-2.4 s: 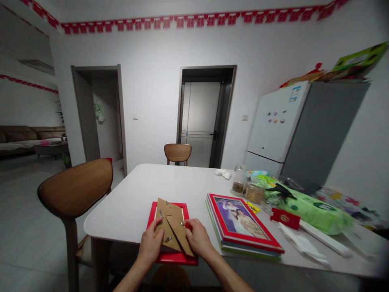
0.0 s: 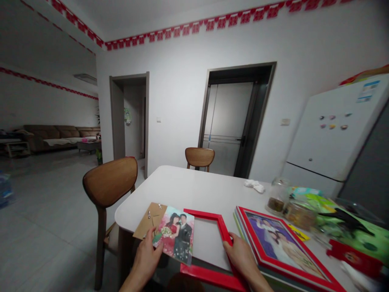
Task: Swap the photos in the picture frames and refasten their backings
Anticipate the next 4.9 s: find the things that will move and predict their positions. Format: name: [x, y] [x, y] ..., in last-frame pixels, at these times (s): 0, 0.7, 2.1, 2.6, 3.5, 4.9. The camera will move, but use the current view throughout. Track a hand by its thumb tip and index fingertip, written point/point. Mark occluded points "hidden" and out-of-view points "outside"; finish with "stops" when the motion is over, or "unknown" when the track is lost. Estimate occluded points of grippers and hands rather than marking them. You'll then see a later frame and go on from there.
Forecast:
brown frame backing board: [151, 222] [151, 222] [151, 222] [151, 222] [168, 217] [200, 239]
photo of couple with red dress: [175, 234] [173, 224] [205, 237] [204, 239] [207, 238] hidden
left hand: [161, 243]/[157, 229] [170, 240]/[180, 228] [198, 274]/[195, 245] [200, 284]/[199, 252] [160, 227]/[168, 217] [199, 279]/[193, 245]
right hand: [227, 240]/[226, 233] [223, 234]/[220, 225] [217, 230]/[212, 229] [216, 234]/[218, 233] [179, 227]/[180, 215] [213, 235]/[210, 238]

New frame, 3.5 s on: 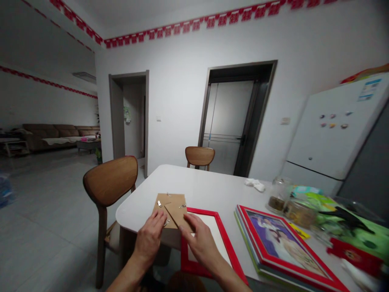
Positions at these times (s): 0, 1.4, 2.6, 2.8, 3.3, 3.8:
small red picture frame: [208, 241] [203, 239] [200, 238] [202, 238] [202, 241] [200, 241]
brown frame backing board: [170, 216] [202, 238] [199, 234] [201, 234] [199, 240] [198, 239]
left hand: [161, 226]/[169, 216] [201, 277]/[195, 244] [196, 273]/[196, 247] [195, 277]/[195, 256] [196, 282]/[194, 252] [198, 289]/[196, 253]
right hand: [181, 226]/[182, 214] [214, 233]/[211, 236] [196, 240]/[190, 232] [189, 230]/[187, 234] [195, 217]/[194, 219] [197, 211]/[198, 216]

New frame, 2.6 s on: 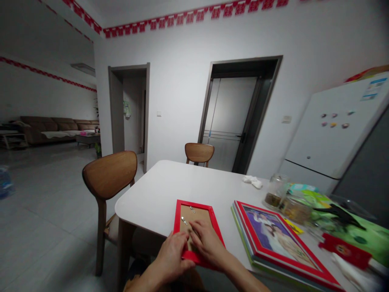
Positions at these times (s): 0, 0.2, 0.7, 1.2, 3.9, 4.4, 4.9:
small red picture frame: [197, 230] [198, 231] [198, 234] [197, 233] [210, 187] [208, 190] [208, 190]
stack of picture frames with purple photo on top: [277, 238] [277, 238] [277, 238] [277, 238] [224, 198] [212, 199] [212, 199]
left hand: [192, 263]/[192, 240] [191, 267]/[192, 248] [192, 272]/[190, 243] [193, 278]/[193, 245] unknown
right hand: [193, 232]/[188, 225] [186, 223]/[184, 227] [193, 211]/[192, 213] [195, 205]/[196, 210] [225, 195]/[225, 194] [236, 199]/[235, 194] [218, 191]/[223, 167]

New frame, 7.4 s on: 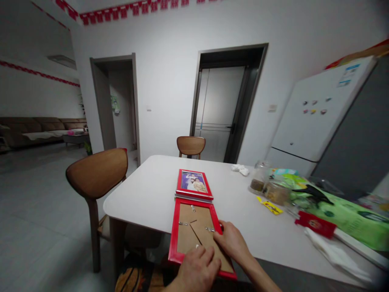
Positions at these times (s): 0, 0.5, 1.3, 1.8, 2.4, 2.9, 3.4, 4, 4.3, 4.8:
brown frame backing board: [198, 233] [195, 232] [195, 228] [193, 232] [193, 230] [193, 228] [180, 221] [144, 213] stops
photo of couple with red dress: hidden hidden hidden hidden hidden hidden hidden [189, 226] [195, 232] [200, 233]
left hand: [216, 273]/[220, 262] [175, 231]/[177, 217] [176, 230]/[176, 217] [175, 231]/[177, 218] [174, 230]/[176, 217] [174, 230]/[175, 217] [172, 212]/[173, 215] [138, 205]/[138, 208] [134, 204]/[133, 197] [187, 254]/[186, 229]
right hand: [217, 231]/[214, 225] [212, 227]/[209, 223] [181, 218]/[181, 221] [192, 209]/[190, 207] [196, 252]/[191, 245] [198, 237]/[195, 224] [187, 225]/[185, 216] [192, 232]/[191, 220] [197, 231]/[194, 229] [221, 231]/[220, 219]

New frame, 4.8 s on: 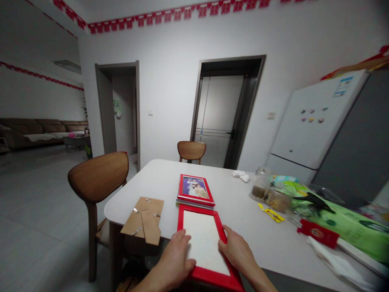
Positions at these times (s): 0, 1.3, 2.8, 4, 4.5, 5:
brown frame backing board: [145, 219] [145, 219] [145, 219] [146, 218] [192, 227] [207, 236]
photo of couple with red dress: [203, 240] [177, 232] hidden [206, 240] [212, 231] hidden
left hand: [191, 262]/[190, 235] [162, 245]/[160, 227] [193, 261]/[186, 230] [129, 233]/[140, 217] [177, 241]/[187, 226] [206, 267]/[204, 243]

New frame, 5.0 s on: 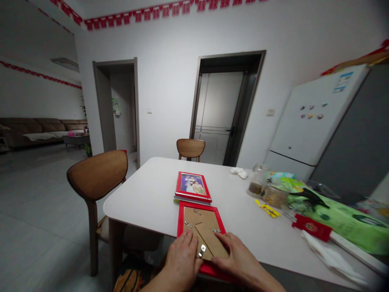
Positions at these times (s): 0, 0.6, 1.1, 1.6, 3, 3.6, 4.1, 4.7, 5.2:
small red picture frame: [202, 234] [200, 234] [202, 237] [203, 237] [198, 235] [197, 232] [198, 232] [200, 232] [178, 225]
left hand: [200, 260]/[199, 237] [197, 281]/[196, 249] [197, 276]/[193, 241] [198, 275]/[194, 242] [197, 276]/[193, 239] [195, 272]/[191, 241] [196, 272]/[192, 241] [207, 275]/[216, 241] [169, 227]/[156, 206]
right hand: [216, 258]/[214, 233] [213, 247]/[213, 232] [217, 233]/[211, 231] [220, 234]/[215, 236] [195, 208]/[196, 212] [199, 256]/[193, 257] [207, 281]/[196, 260] [225, 243]/[220, 228] [192, 247]/[192, 233]

